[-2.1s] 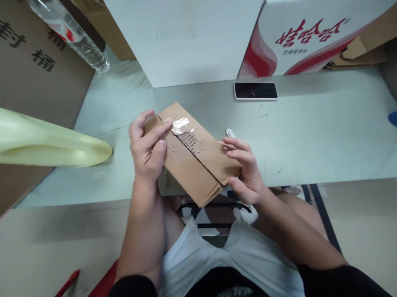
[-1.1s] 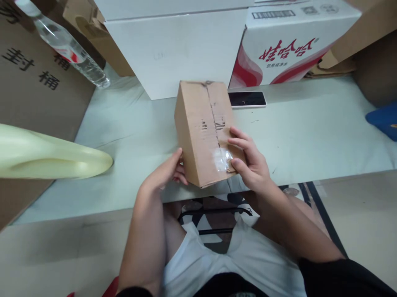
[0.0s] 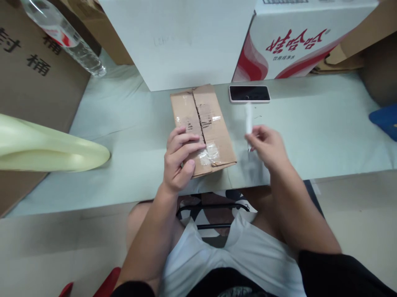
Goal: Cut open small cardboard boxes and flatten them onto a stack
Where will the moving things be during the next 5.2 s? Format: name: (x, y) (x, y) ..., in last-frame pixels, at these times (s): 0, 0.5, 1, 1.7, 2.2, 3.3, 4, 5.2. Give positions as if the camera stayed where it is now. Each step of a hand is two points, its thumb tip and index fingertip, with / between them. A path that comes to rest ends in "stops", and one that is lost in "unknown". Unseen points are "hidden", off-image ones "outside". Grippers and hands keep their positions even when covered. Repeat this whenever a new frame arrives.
small taped cardboard box: (203, 132) (204, 131) (204, 131) (203, 131) (203, 130) (205, 129) (206, 130) (209, 189)
white utility knife: (249, 125) hidden (264, 177) (264, 175) (260, 173) (278, 187) (304, 141) (240, 131)
left hand: (193, 160)/(206, 148) (202, 162)/(204, 147) (200, 161)/(206, 150) (201, 160)/(207, 150) (201, 160)/(207, 150) (201, 160)/(207, 149) (215, 171)/(199, 140) unknown
right hand: (247, 135)/(250, 135) (235, 160)/(238, 161) (233, 164)/(234, 166) (231, 163)/(234, 163) (233, 162)/(232, 163) (242, 175)/(243, 176) (267, 133)/(273, 130) (270, 176)/(232, 145)

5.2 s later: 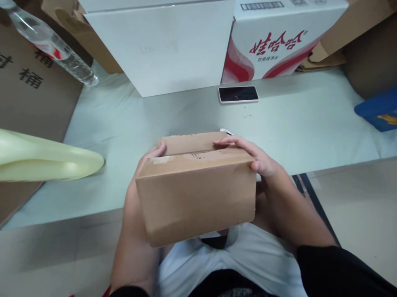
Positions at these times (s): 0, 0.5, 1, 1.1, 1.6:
small taped cardboard box: (197, 188) (200, 180) (203, 177) (197, 173) (177, 151)
right hand: (252, 171)/(219, 145) (229, 143)/(230, 124) (235, 133)/(240, 120) (239, 129)/(240, 120) (222, 157)/(220, 129)

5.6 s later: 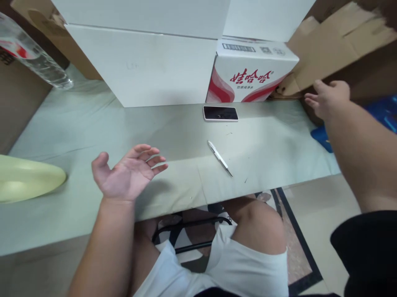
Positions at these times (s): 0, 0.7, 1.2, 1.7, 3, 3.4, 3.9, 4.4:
small cardboard box with torn patch: (67, 41) (67, 41) (67, 41) (63, 41) (157, 176) (143, 181) (157, 179) (162, 172)
left hand: (99, 144)/(142, 148) (24, 166)/(81, 159) (44, 151)/(93, 148) (47, 148)/(85, 146) unknown
right hand: (308, 85)/(312, 78) (253, 105)/(253, 102) (87, 108)/(82, 102) (60, 61)/(65, 60) (192, 212)/(188, 200) (195, 190)/(196, 165) (195, 199)/(196, 165) (199, 178)/(204, 165)

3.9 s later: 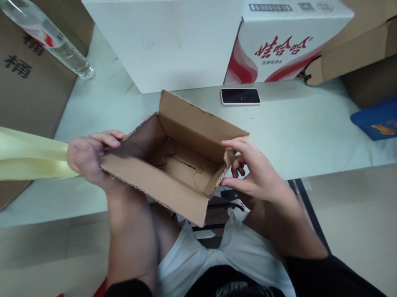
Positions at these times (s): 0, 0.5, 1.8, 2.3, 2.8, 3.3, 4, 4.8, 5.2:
white utility knife: (237, 147) (237, 147) (237, 147) hidden hidden hidden (238, 139) (254, 169) (278, 213)
small cardboard box with torn patch: (180, 161) (184, 155) (174, 149) (194, 130) (215, 155) (209, 150) (209, 150) (217, 144) (215, 144)
left hand: (84, 143)/(99, 160) (77, 152)/(110, 160) (117, 140)/(123, 131) (128, 132)/(161, 150) (192, 156)/(188, 170) (194, 166)/(203, 151) (189, 162)/(201, 150) (206, 161)/(212, 146) (207, 162)/(212, 146)
right hand: (217, 182)/(218, 149) (220, 162)/(225, 148) (232, 148)/(221, 138) (217, 167)/(253, 127) (229, 166)/(223, 136) (220, 167)/(211, 150) (239, 147)/(238, 142) unknown

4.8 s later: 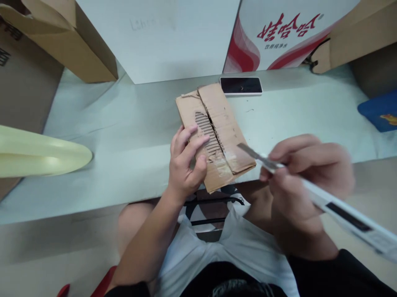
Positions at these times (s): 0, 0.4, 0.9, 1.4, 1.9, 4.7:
white utility knife: (253, 161) (280, 211) (289, 223) (278, 222) (268, 221) (335, 210)

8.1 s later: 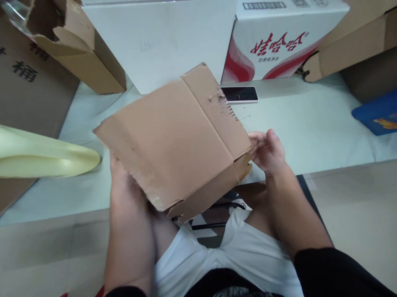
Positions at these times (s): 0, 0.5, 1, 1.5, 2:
small cardboard box with torn patch: (180, 144) (187, 159) (204, 180) (197, 150) (237, 115)
right hand: (265, 129)/(239, 139) (243, 138)/(233, 134) (237, 149)/(237, 145) (257, 131)/(237, 137) (267, 125)/(259, 119)

